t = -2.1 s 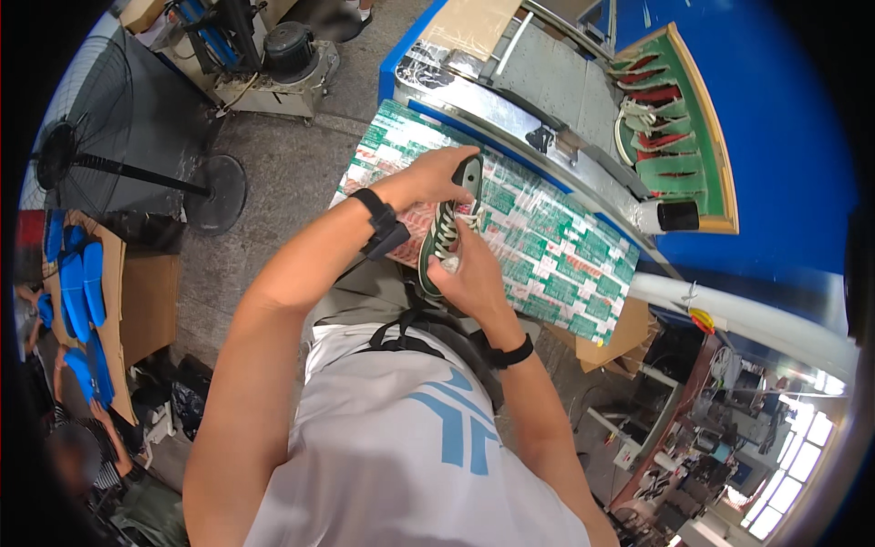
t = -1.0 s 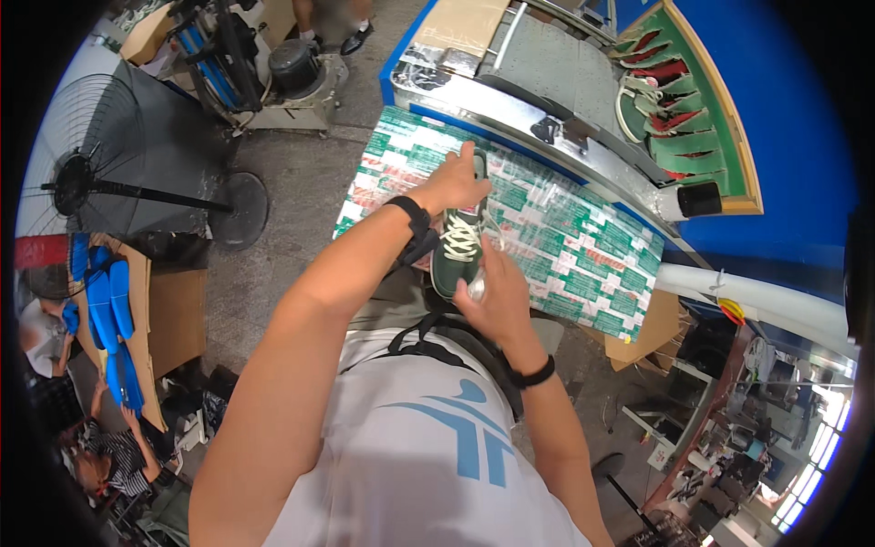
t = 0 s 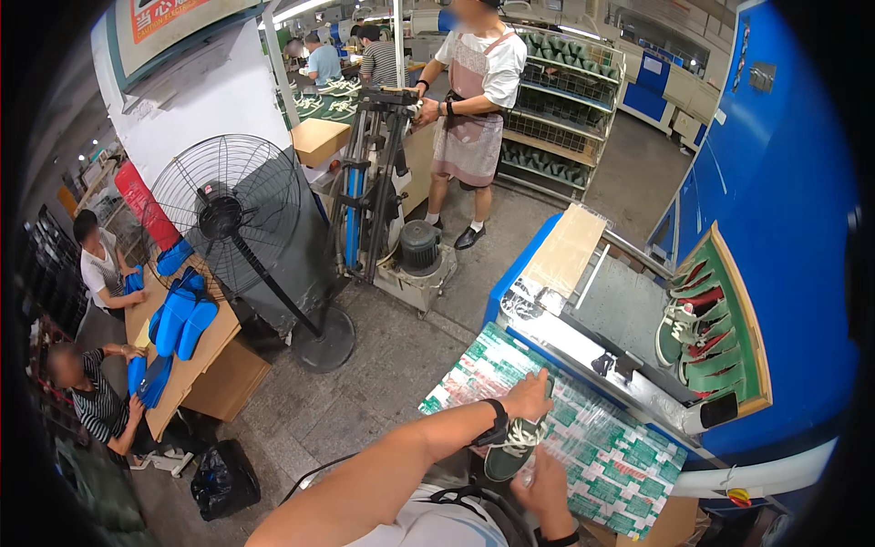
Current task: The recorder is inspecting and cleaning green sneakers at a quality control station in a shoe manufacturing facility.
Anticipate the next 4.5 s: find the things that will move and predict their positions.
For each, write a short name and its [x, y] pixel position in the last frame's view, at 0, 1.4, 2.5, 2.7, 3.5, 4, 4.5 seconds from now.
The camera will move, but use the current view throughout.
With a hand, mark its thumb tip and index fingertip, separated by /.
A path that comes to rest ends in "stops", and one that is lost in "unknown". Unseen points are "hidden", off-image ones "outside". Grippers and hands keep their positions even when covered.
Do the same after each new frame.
green sneaker with white laces: [520, 438] [596, 266] [577, 260] [577, 260] hidden hidden hidden
green sneaker with white laces: [674, 334] [674, 334] [573, 391] [529, 427] [523, 432] [514, 431] [503, 415]
small white-handled hand tool: [528, 473] [565, 456] [566, 451] [571, 451] [522, 452] [480, 459] [465, 453]
left hand: [549, 405]/[540, 374] [573, 266]/[587, 242] [555, 413]/[556, 367] [524, 437]/[509, 390] [556, 407]/[563, 382] [554, 407]/[555, 386] [532, 376]/[521, 357]
right hand: [511, 478]/[536, 448] [562, 451]/[597, 437] [560, 447]/[597, 432] [567, 445]/[601, 429] [509, 449]/[533, 425] [467, 461]/[483, 447] [457, 458]/[476, 431]

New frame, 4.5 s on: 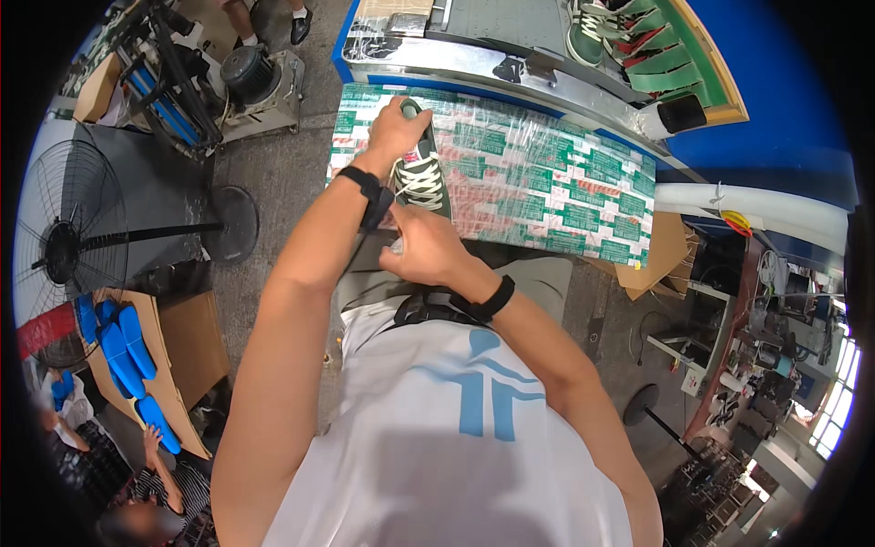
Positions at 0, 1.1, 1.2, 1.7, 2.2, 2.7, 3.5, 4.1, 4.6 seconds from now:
green sneaker with white laces: [420, 175] [411, 187] [409, 187] [422, 193] [424, 191] [419, 191] [371, 83] outside outside
green sneaker with white laces: [589, 33] [589, 33] [589, 33] [589, 33] [589, 33] [589, 33] [589, 33] [589, 33] outside
small white-handled hand tool: [396, 245] [435, 238] [435, 246] [447, 232] [435, 266] [459, 245] [529, 177] [521, 191] [515, 186]
left hand: [429, 116]/[407, 103] [420, 134]/[413, 115] [419, 134]/[413, 115] [442, 136]/[421, 112] [439, 135]/[417, 116] [435, 139]/[422, 119] [367, 101]/[346, 75] outside outside
right hand: [391, 257]/[394, 211] [432, 241]/[439, 193] [431, 248]/[436, 198] [433, 243]/[439, 188] [417, 274]/[419, 217] [443, 256]/[460, 204] [515, 175]/[529, 159] [518, 185]/[528, 178] [513, 183]/[523, 176]

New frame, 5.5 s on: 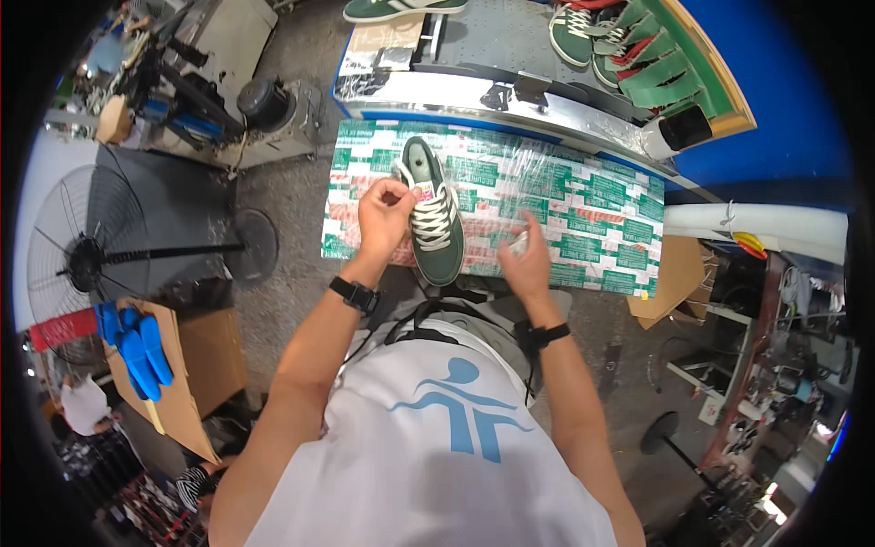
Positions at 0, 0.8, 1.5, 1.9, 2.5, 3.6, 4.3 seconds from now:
green sneaker with white laces: [432, 213] [430, 214] [440, 219] [439, 220] [434, 220] [384, 188] outside
small white-handled hand tool: [520, 242] [443, 234] [453, 250] [464, 279] [463, 284] [476, 229] [523, 224]
left hand: [416, 188]/[407, 189] [436, 167]/[415, 146] [451, 165]/[413, 147] [448, 168]/[413, 146] [446, 168]/[414, 147] [383, 192]/[370, 183] [460, 10]/outside
right hand: [504, 242]/[526, 212] [426, 237]/[432, 209] [444, 246]/[453, 195] [446, 284]/[455, 226] [443, 286]/[452, 235] [465, 235]/[479, 203] [519, 218]/[532, 202]

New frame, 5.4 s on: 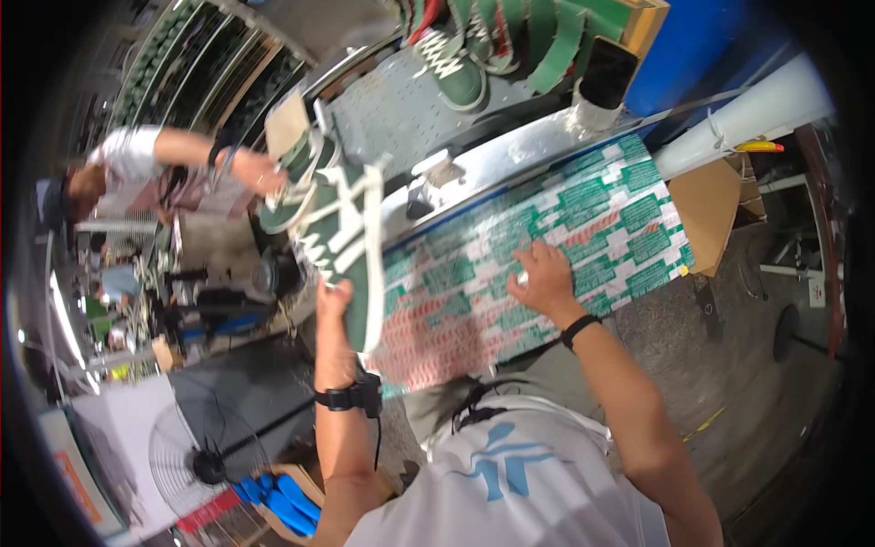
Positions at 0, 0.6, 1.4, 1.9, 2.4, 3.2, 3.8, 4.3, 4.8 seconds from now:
green sneaker with white laces: [344, 253] [445, 320] [437, 331] [450, 322] [457, 322] [448, 331] [446, 327] stops
small white-handled hand tool: [522, 278] [499, 351] [476, 381] [452, 355] [475, 372] [498, 409] [511, 412] [453, 377] [467, 379]
left hand: [342, 283]/[338, 256] [427, 330]/[424, 324] [389, 318]/[394, 316] [432, 284]/[411, 250] [446, 279]/[414, 246] [436, 285]/[413, 255] [426, 276]/[397, 256] stops
right hand: [514, 278]/[517, 258] [488, 356]/[485, 332] [475, 381]/[444, 344] [438, 367]/[442, 329] [463, 384]/[452, 341] [492, 409]/[473, 363] [501, 423]/[481, 374] [443, 388]/[427, 344] [466, 378]/[443, 340]

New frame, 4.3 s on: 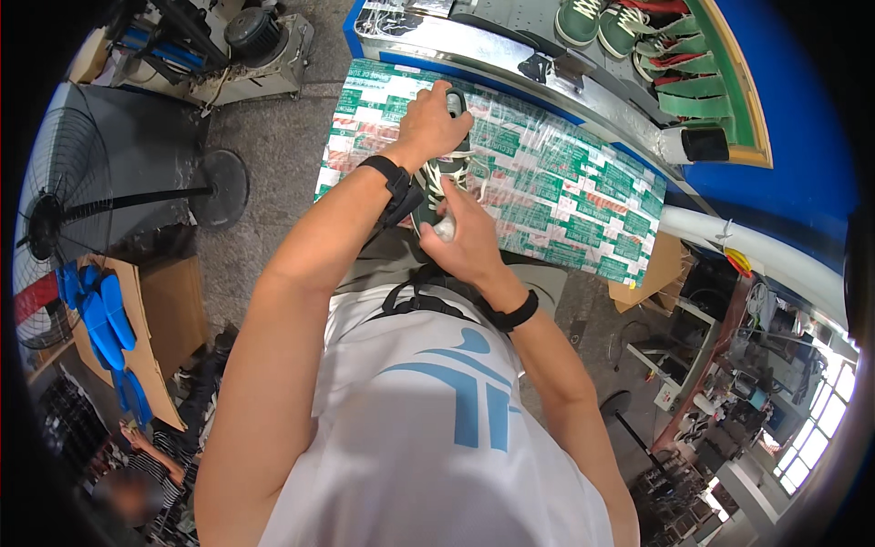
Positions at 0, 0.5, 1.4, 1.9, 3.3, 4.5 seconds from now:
green sneaker with white laces: [443, 175] [443, 175] [435, 169] [388, 137] outside hidden
green sneaker with white laces: [580, 18] [580, 18] [580, 18] [580, 18] [542, 3] [451, 170]
small white-handled hand tool: [444, 227] [458, 238] [480, 221] [476, 195] [524, 189] [443, 222]
left hand: [467, 116]/[442, 89] [465, 116]/[443, 89] [445, 114]/[440, 87] [385, 126]/[366, 109] outside [472, 123]/[481, 93]
right hand: [422, 233]/[441, 177] [452, 238]/[467, 183] [465, 221]/[496, 180] [463, 195]/[480, 165] [521, 183]/[536, 172] [427, 219]/[458, 165]

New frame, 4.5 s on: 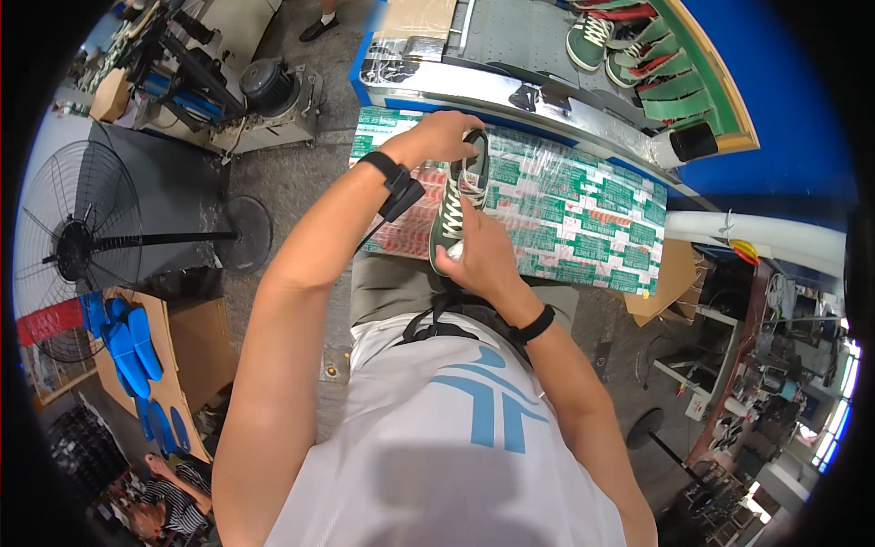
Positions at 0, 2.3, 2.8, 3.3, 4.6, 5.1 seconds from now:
green sneaker with white laces: [459, 202] [460, 209] [460, 213] [458, 210] outside outside
green sneaker with white laces: [589, 40] [589, 40] [589, 40] [589, 40] [552, 27] [544, 13]
small white-handled hand tool: [455, 250] [452, 273] [470, 263] [499, 253] [530, 223] [526, 221]
left hand: [474, 157]/[479, 128] [489, 152]/[470, 130] [495, 166]/[474, 118] [487, 161]/[473, 110] [536, 30]/[529, 8] [543, 14]/[535, 12]
right hand: [441, 248]/[463, 196] [434, 275]/[445, 224] [460, 261]/[479, 213] [477, 260]/[504, 220] [525, 218]/[537, 199] [522, 216]/[534, 200]

